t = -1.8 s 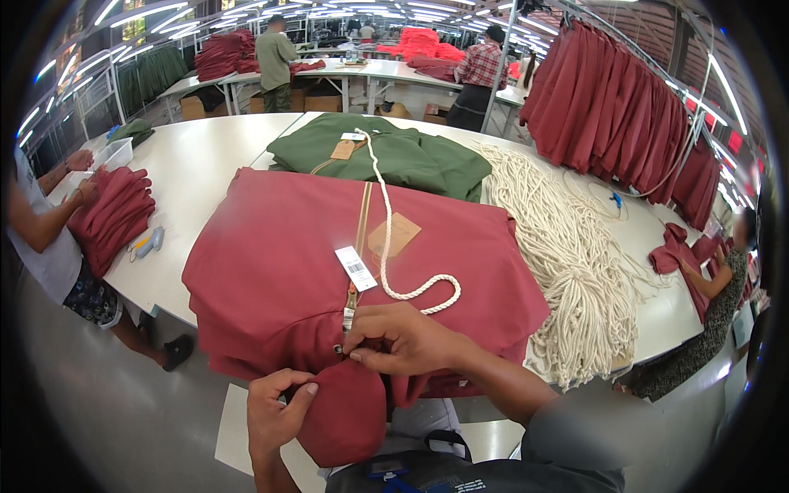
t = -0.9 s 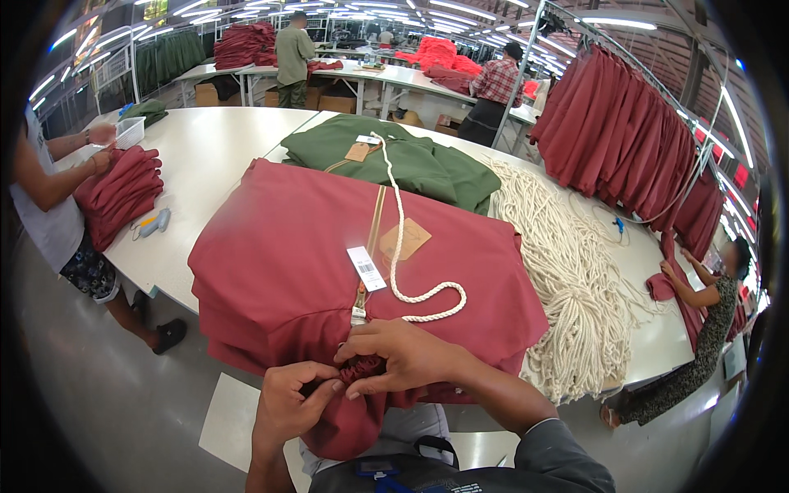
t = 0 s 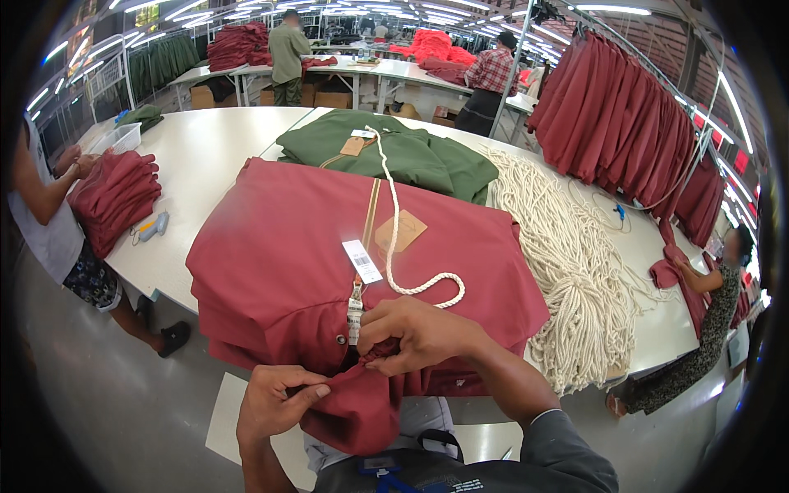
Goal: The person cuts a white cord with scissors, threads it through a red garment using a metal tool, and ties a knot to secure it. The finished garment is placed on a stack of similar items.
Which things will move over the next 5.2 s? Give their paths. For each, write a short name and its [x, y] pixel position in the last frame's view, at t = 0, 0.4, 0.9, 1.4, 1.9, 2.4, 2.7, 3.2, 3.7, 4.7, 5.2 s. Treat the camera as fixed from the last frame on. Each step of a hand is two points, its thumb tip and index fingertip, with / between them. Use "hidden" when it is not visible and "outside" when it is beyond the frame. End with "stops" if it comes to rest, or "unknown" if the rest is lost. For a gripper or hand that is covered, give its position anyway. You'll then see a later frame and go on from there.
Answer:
red hooded jacket: [360, 283] [359, 283] [359, 283] [360, 283] [360, 283] [360, 282] [360, 283] [360, 285] [362, 284] [394, 277] [385, 289]
white cord: [394, 234] [394, 234] [394, 234] [394, 234] [394, 234] [394, 234] [394, 234] [394, 234] [394, 234] [406, 214] [399, 222]
left hand: [326, 389]/[325, 383] [330, 389]/[329, 387] [332, 381]/[329, 380] [324, 384]/[322, 382] [321, 379]/[321, 381] [328, 364]/[321, 342] [323, 365]/[314, 332] [321, 370]/[319, 332] [299, 381]/[305, 363] [220, 396]/[220, 395] [219, 406]/[223, 397]
right hand: [377, 366]/[372, 355] [376, 369]/[370, 359] [376, 368]/[372, 359] [372, 363]/[368, 354] [373, 367]/[371, 358] [353, 374]/[353, 358] [352, 367]/[358, 354] [341, 379]/[349, 361] [345, 378]/[356, 363] [357, 313]/[345, 307] [349, 374]/[338, 342]

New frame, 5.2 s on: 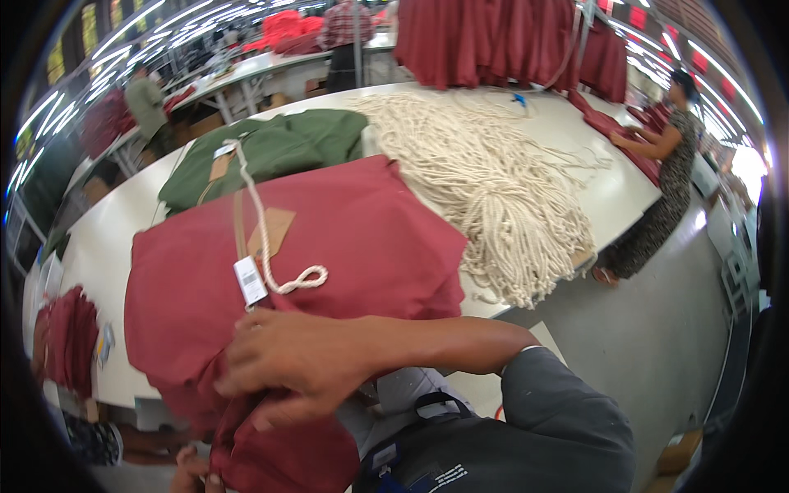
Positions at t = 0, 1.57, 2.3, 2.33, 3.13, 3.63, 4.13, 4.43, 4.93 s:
red hooded jacket: [271, 302] [249, 312] [243, 314] [243, 314] [248, 312] stops
left hand: [211, 474]/[208, 465] [254, 484]/[238, 466] [274, 471]/[254, 459] [276, 467]/[256, 456] [276, 421]/[271, 412] [297, 405]/[291, 395] [299, 396]/[295, 387] [276, 395]/[274, 388] [250, 401]/[256, 393]
right hand: [267, 405]/[244, 378] [252, 422]/[273, 378] [268, 438]/[262, 409] [275, 448]/[272, 416] [312, 391]/[303, 380] [313, 397]/[310, 385] [311, 402]/[308, 380] [318, 382]/[318, 367] [317, 383]/[332, 360]

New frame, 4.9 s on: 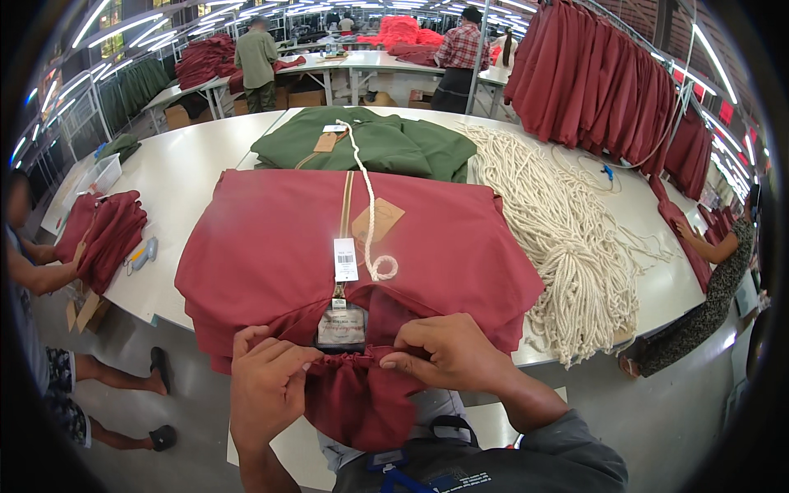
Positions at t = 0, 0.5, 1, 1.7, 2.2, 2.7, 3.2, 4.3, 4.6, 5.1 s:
red hooded jacket: [349, 283] [349, 284] [348, 284] [351, 285] [355, 285] [356, 284] [362, 281] [372, 286] [364, 287] [430, 294]
left hand: [305, 365]/[317, 360] [296, 355]/[307, 350] [289, 353]/[299, 348] [293, 357]/[299, 340] [303, 375]/[305, 369] [311, 407]/[293, 388] [285, 446]/[257, 428] [389, 366]/[387, 351] [367, 359]/[369, 345] [344, 342]/[352, 331]
right hand: [385, 368]/[404, 352] [403, 365]/[417, 351] [408, 365]/[417, 348] [398, 369]/[411, 359] [389, 367]/[414, 353] [355, 370]/[378, 350] [303, 343]/[342, 332] [417, 382]/[433, 351] [429, 360]/[435, 344] [388, 340]/[401, 329]

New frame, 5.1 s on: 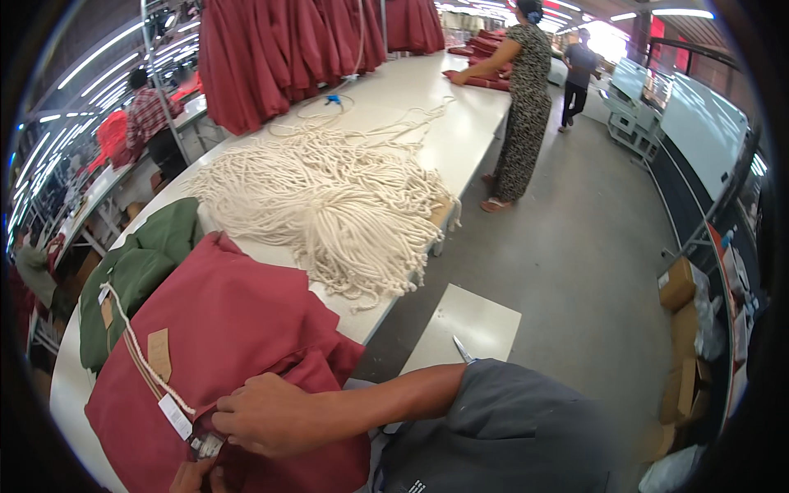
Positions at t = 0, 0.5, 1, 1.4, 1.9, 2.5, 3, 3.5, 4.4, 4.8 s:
red hooded jacket: [222, 382] [221, 377] [232, 384] [232, 384] [223, 377] [220, 380] [219, 378] [208, 407] [187, 433] [193, 429]
left hand: [219, 469]/[213, 459] [210, 460]/[204, 451] [198, 460]/[196, 451] [192, 462]/[193, 455] [185, 458]/[185, 450] [193, 466]/[192, 458] [185, 463]/[178, 454] [198, 477]/[195, 474] [161, 484]/[161, 482] [148, 473]/[151, 471]
right hand: [237, 442]/[233, 426] [239, 452]/[234, 442] [230, 456]/[227, 446] [229, 455]/[226, 444] [220, 450]/[226, 442] [226, 452]/[227, 444] [222, 462]/[223, 451] [230, 459]/[234, 441] [232, 459]/[221, 440] [241, 467]/[253, 454]

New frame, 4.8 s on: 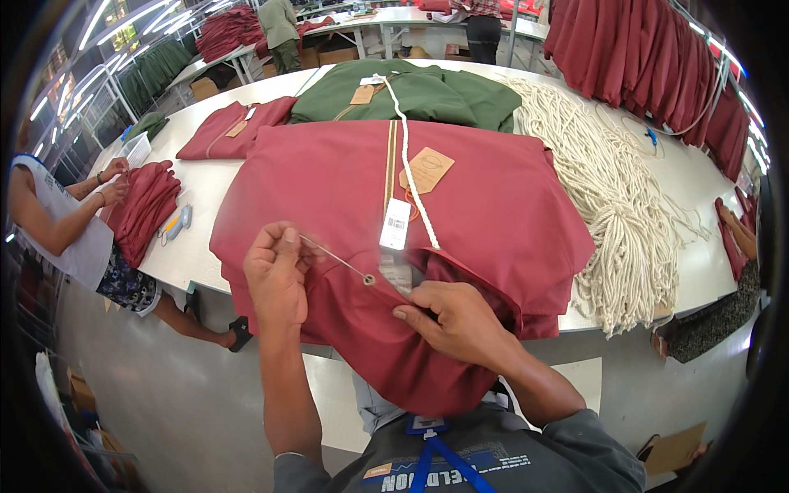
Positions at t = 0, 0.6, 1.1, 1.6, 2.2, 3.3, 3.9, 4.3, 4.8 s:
red hooded jacket: [397, 246] [400, 245] [398, 246] [427, 241] [454, 239] [452, 240] [448, 235] [441, 232] [450, 232]
thin metal threading tool: [330, 255] [344, 262] [340, 262] [321, 262] [330, 248] [339, 227] [358, 222] [319, 229] [327, 254]
left hand: [291, 227]/[297, 228] [309, 242]/[312, 223] [377, 287]/[386, 270] [371, 279]/[367, 266] [361, 264]/[362, 255] [361, 252]/[359, 244] [378, 266]/[374, 250] [350, 257]/[351, 249] [346, 263]/[347, 253]
right hand: [399, 313]/[418, 314] [397, 305]/[403, 296] [403, 294]/[405, 286] [389, 285]/[387, 279] [373, 281]/[381, 273] [369, 269]/[379, 262] [367, 261]/[379, 257] [367, 274]/[373, 268] [366, 278]/[370, 269]

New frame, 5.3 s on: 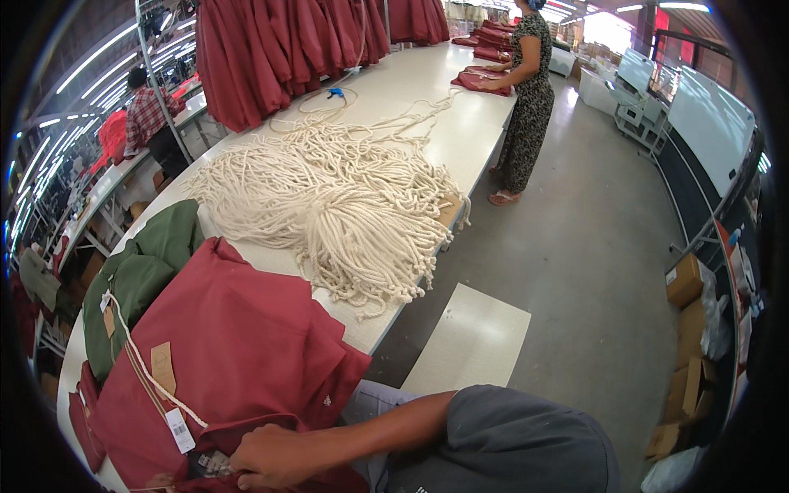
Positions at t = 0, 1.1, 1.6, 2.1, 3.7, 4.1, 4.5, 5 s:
red hooded jacket: [219, 394] [221, 392] [221, 391] [214, 392] [220, 404] [219, 402] [219, 402] [206, 440]
white cord: [142, 370] [145, 372] [148, 374] [149, 393] [155, 396] stops
thin metal threading tool: [150, 489] [142, 484] [108, 448] [78, 396] [119, 370] stops
left hand: [164, 486]/[162, 478] [145, 479]/[151, 480] [116, 455]/[127, 467] [58, 378]/[61, 373] outside outside outside outside
right hand: [247, 484]/[251, 471] [223, 492]/[230, 479] outside/[268, 482] [295, 478]/[298, 457] outside outside outside outside/[256, 492]

